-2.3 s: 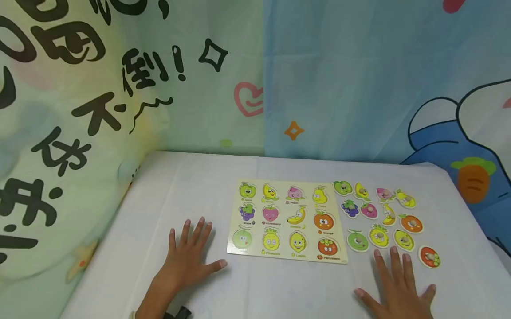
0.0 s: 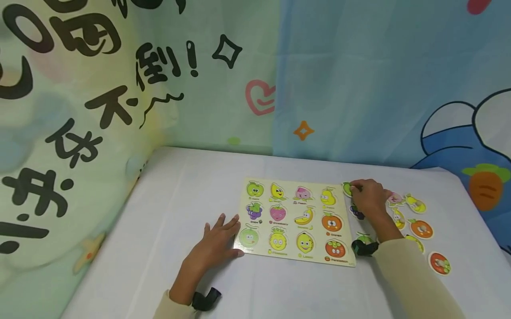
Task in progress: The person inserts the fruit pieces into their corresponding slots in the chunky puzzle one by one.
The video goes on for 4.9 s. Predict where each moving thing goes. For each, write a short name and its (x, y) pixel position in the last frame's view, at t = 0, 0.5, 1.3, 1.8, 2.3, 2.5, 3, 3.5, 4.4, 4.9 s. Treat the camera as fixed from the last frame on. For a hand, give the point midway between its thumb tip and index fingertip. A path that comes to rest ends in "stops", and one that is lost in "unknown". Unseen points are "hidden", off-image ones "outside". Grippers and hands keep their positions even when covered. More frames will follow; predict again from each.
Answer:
green apple puzzle piece: (349, 189) (337, 178) (289, 177) (265, 183) (255, 186) stops
right hand: (358, 183) (347, 175) (300, 176) (276, 182) (267, 185) (267, 185) (266, 185) (265, 186) (298, 179) (329, 176)

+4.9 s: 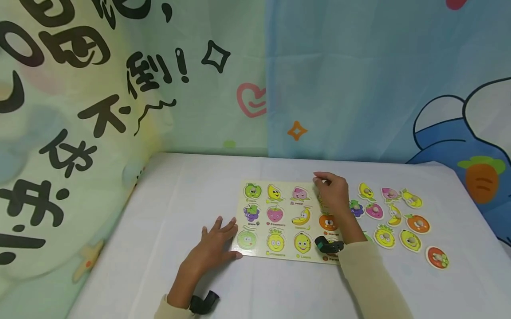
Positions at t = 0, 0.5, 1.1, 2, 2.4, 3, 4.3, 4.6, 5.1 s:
yellow mango puzzle piece: (366, 191) (366, 191) (366, 191) (363, 190) (363, 188) (341, 181) (278, 187) stops
right hand: (323, 175) (361, 174) (380, 185) (372, 186) (373, 184) (350, 178) (289, 185) (286, 186) (285, 187)

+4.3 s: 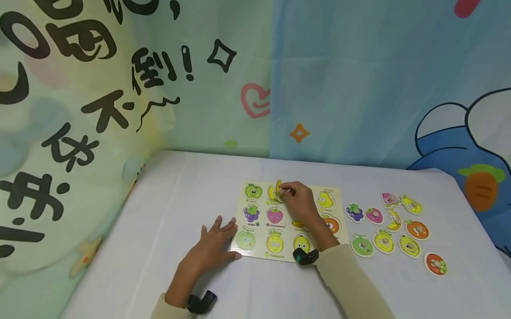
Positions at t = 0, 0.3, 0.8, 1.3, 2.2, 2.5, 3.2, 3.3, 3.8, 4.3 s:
right hand: (290, 187) (286, 187) (285, 189) (282, 190) (283, 191) (285, 190) (304, 190) (307, 188) (327, 186) (350, 180)

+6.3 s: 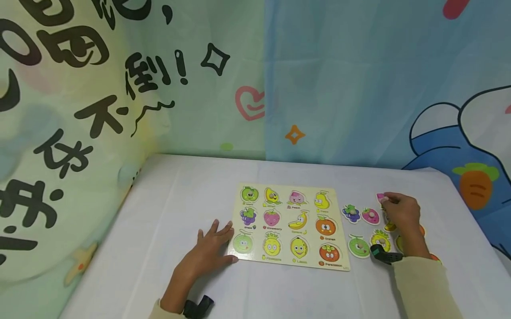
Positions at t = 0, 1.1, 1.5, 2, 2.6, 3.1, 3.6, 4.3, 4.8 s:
pink peach puzzle piece: (382, 198) (359, 189) (340, 189) (324, 192) (306, 193) (300, 194) (296, 195) stops
right hand: (391, 195) (367, 186) (349, 187) (332, 192) (315, 193) (309, 194) (306, 194) stops

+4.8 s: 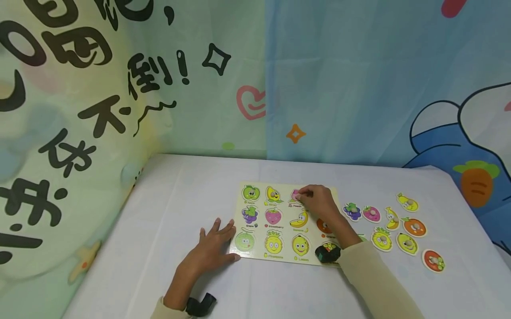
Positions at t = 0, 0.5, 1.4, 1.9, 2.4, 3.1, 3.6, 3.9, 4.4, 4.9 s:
yellow pear puzzle piece: (408, 203) (408, 203) (408, 203) (408, 203) (408, 203) (402, 198) (394, 199) (391, 196) (371, 193) (352, 191)
right hand: (306, 193) (310, 195) (367, 189) (404, 196) (427, 202) (413, 198) (405, 196) (402, 195) (379, 190) (361, 188)

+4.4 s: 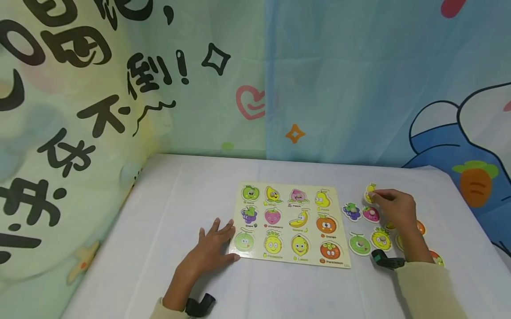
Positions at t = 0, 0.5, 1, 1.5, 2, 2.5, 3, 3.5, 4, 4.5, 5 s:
yellow pear puzzle piece: (370, 193) (352, 191) (335, 195) (325, 196) stops
right hand: (379, 190) (360, 188) (344, 192) (334, 196) (331, 196) (330, 197) (332, 196) (345, 194) (368, 203) (360, 206) (358, 201)

